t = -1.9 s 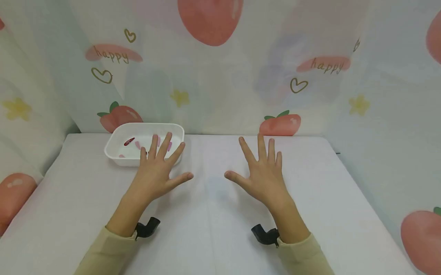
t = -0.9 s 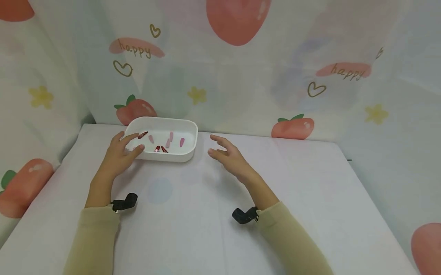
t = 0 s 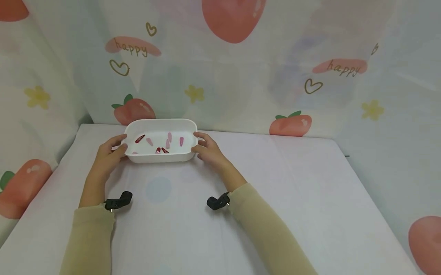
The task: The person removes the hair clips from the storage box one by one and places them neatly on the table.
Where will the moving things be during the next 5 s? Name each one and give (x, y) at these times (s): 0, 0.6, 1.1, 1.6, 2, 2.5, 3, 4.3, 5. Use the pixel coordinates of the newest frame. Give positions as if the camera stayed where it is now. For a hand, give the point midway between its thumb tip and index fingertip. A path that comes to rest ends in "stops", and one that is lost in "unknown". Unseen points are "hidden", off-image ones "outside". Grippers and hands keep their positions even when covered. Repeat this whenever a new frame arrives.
white plastic storage box: (160, 141) (173, 143) (182, 145) (190, 148) (199, 151) (202, 152) (213, 156) (238, 175) (238, 175)
left hand: (136, 139) (148, 142) (157, 143) (167, 145) (174, 147) (178, 148) (189, 156) (210, 172) (208, 171)
right hand: (201, 141) (213, 146) (222, 149) (231, 153) (239, 156) (244, 158) (256, 163) (273, 167) (238, 183)

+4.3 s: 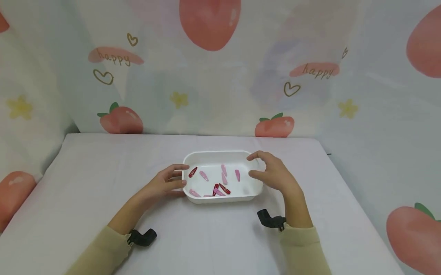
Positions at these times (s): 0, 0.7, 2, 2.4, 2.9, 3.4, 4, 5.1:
light pink hair clip: (225, 179) hidden hidden hidden hidden hidden (224, 173) (235, 161)
right hand: (256, 167) (223, 184) (221, 199) (225, 195) (231, 183) (232, 181) (231, 166) (244, 156)

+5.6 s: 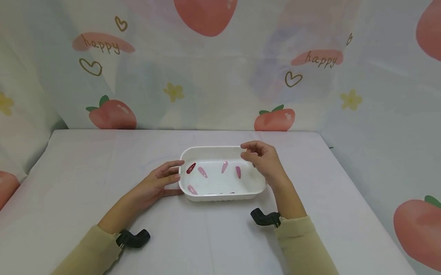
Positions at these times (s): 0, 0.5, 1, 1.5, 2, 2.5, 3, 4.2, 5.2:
light pink hair clip: (245, 150) (248, 149) (252, 148) (255, 148) (267, 151) (272, 154) (270, 159) (267, 165) (266, 165)
right hand: (250, 150) (252, 146) (261, 145) (263, 142) (273, 142) (279, 147) (277, 156) (277, 156) (242, 155)

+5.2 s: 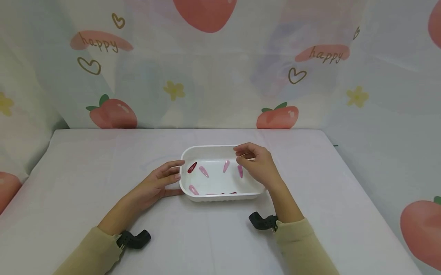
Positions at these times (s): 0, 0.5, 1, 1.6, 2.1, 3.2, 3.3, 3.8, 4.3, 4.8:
light pink hair clip: (226, 166) (226, 166) (226, 166) (225, 172) (231, 165) (253, 149) (254, 148) (260, 146) stops
right hand: (244, 154) (235, 164) (231, 172) (233, 173) (239, 157) (256, 145) (258, 145) (264, 143) stops

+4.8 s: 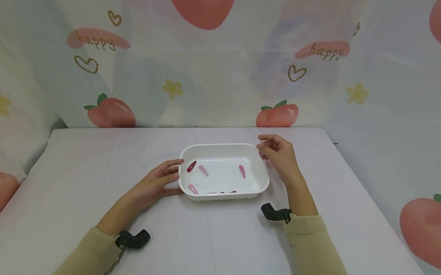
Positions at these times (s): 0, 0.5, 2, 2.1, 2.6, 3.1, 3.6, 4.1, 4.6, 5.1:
right hand: (266, 142) (264, 142) (262, 142) (264, 141) (274, 142) (273, 149) (273, 153) (273, 155) (267, 156) (266, 157)

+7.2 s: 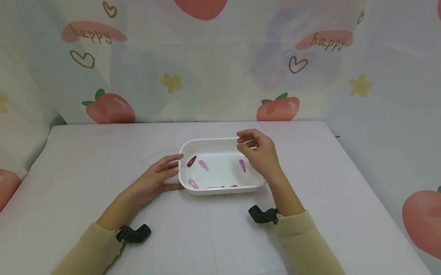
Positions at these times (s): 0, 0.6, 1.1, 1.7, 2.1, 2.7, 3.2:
bright pink hair clip: (243, 166) (240, 167) (237, 167) hidden hidden (286, 124) (287, 129)
right hand: (246, 140) (235, 161) (239, 166) (237, 159) (241, 147) (292, 121) (291, 125)

